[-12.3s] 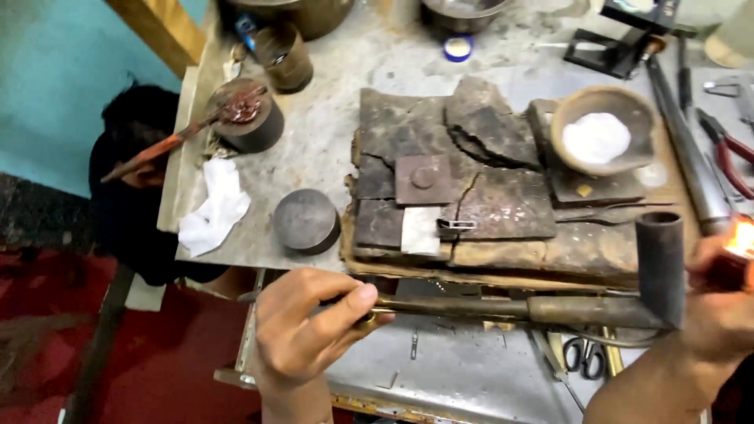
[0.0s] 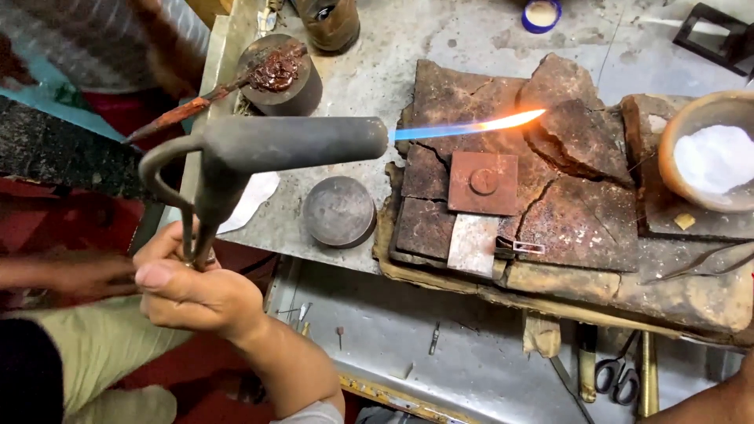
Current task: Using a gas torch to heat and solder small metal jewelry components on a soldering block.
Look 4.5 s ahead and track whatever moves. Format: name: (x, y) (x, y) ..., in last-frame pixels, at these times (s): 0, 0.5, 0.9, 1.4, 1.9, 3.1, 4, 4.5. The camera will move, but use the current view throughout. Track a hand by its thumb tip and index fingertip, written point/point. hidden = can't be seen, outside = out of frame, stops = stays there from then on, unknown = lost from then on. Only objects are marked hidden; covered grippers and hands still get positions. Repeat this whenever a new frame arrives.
gas torch: (222, 183) (211, 200) (205, 204) (237, 299) (293, 354) (386, 140) (386, 152) (381, 156)
long steel tweezers: hidden hidden hidden (731, 304) (724, 303) (736, 331) (719, 312) (709, 306)
left hand: (142, 271)/(192, 229) (129, 286)/(169, 228) (123, 286)/(168, 231) (114, 306)/(171, 242) (123, 317)/(162, 242) (254, 209)/(279, 197) (261, 211)/(277, 207) (252, 217)/(274, 208)

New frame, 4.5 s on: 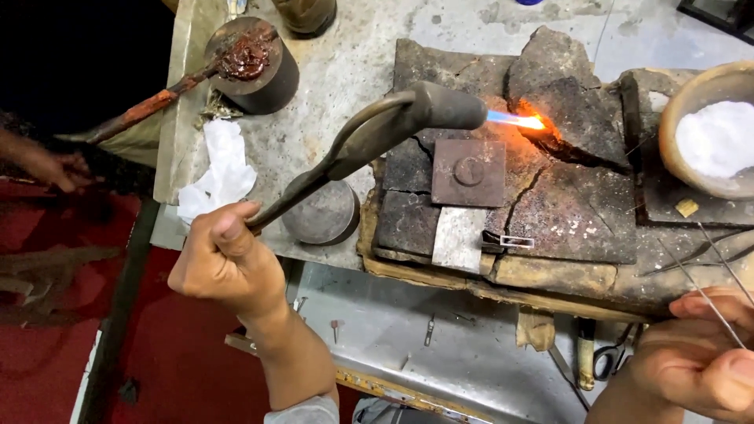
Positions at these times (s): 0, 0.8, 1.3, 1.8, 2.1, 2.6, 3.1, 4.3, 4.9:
gas torch: (359, 147) (357, 152) (347, 159) (353, 165) (364, 169) (381, 173) (368, 183) (351, 172) (341, 180)
long steel tweezers: (713, 294) (720, 315) outside (711, 321) (717, 316) (699, 292) (688, 299) stops
left hand: (218, 220)/(249, 207) (210, 228)/(245, 213) (207, 228)/(239, 210) (192, 234)/(236, 216) (197, 232)/(241, 220) (210, 226)/(248, 215) (216, 222)/(246, 215) (198, 229)/(236, 218) (190, 233)/(231, 217)
right hand: (753, 370)/(697, 327) (751, 364)/(696, 328) outside (734, 364)/outside (733, 360)/(748, 331) (715, 340)/(740, 310) (705, 340)/(668, 321) stops

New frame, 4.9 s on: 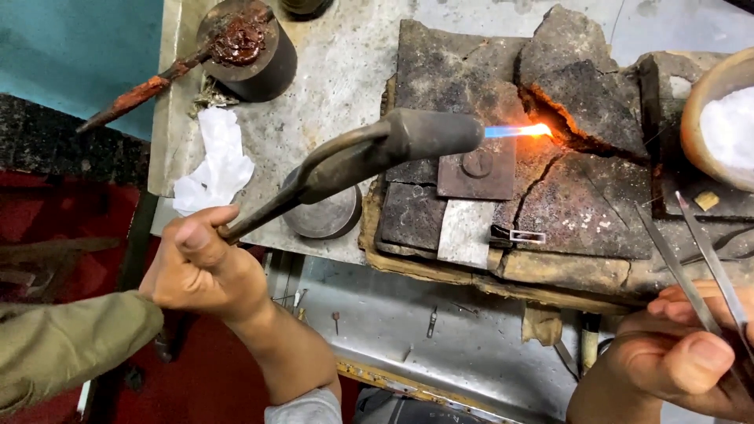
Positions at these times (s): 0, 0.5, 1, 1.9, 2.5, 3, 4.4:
gas torch: (342, 171) (347, 141) (350, 143) (356, 158) (352, 162) (335, 172) (322, 171)
left hand: (182, 229)/(227, 210) (181, 229)/(235, 206) (184, 222)/(236, 211) (192, 235)/(239, 204) (178, 221)/(234, 211) (169, 227)/(227, 208) (152, 237)/(214, 214)
right hand: (721, 342)/(682, 318) (717, 345)/(749, 320) (718, 341)/(746, 321) (731, 347)/(739, 316) (729, 326)/(664, 319) (733, 338)/(690, 309) (723, 339)/(687, 317)

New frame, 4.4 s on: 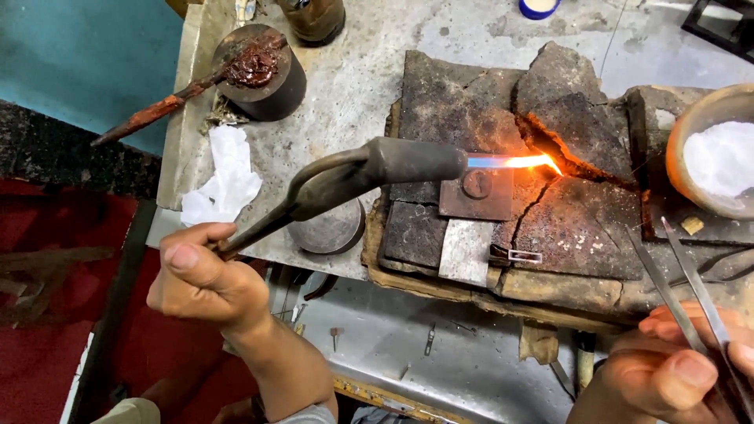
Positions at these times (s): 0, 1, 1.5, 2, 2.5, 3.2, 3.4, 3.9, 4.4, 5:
gas torch: (330, 191) (330, 216) (367, 307) (358, 297) (341, 302) (345, 317) (342, 319) (298, 331) (342, 345) (328, 351)
long steel tweezers: (695, 316) (696, 314) (691, 318) (693, 324) (641, 351) (640, 351) (639, 351) (689, 353) (657, 356) (645, 357)
left hand: (169, 252)/(225, 230) (152, 266)/(213, 238) (163, 282)/(225, 250) (158, 285)/(213, 255) (146, 294)/(207, 260) (145, 294)/(209, 259) (141, 298)/(207, 262) (120, 308)/(193, 264) (138, 304)/(205, 260) (133, 305)/(199, 262)
right hand: (712, 360)/(679, 339) (706, 360)/(718, 334) (711, 366)/(727, 336) (705, 367)/(732, 339) (649, 371)/(680, 365) (646, 368)/(679, 362) (647, 367)/(679, 361) (643, 338)/(709, 387) (671, 367)/(694, 359) (654, 374)/(682, 357)

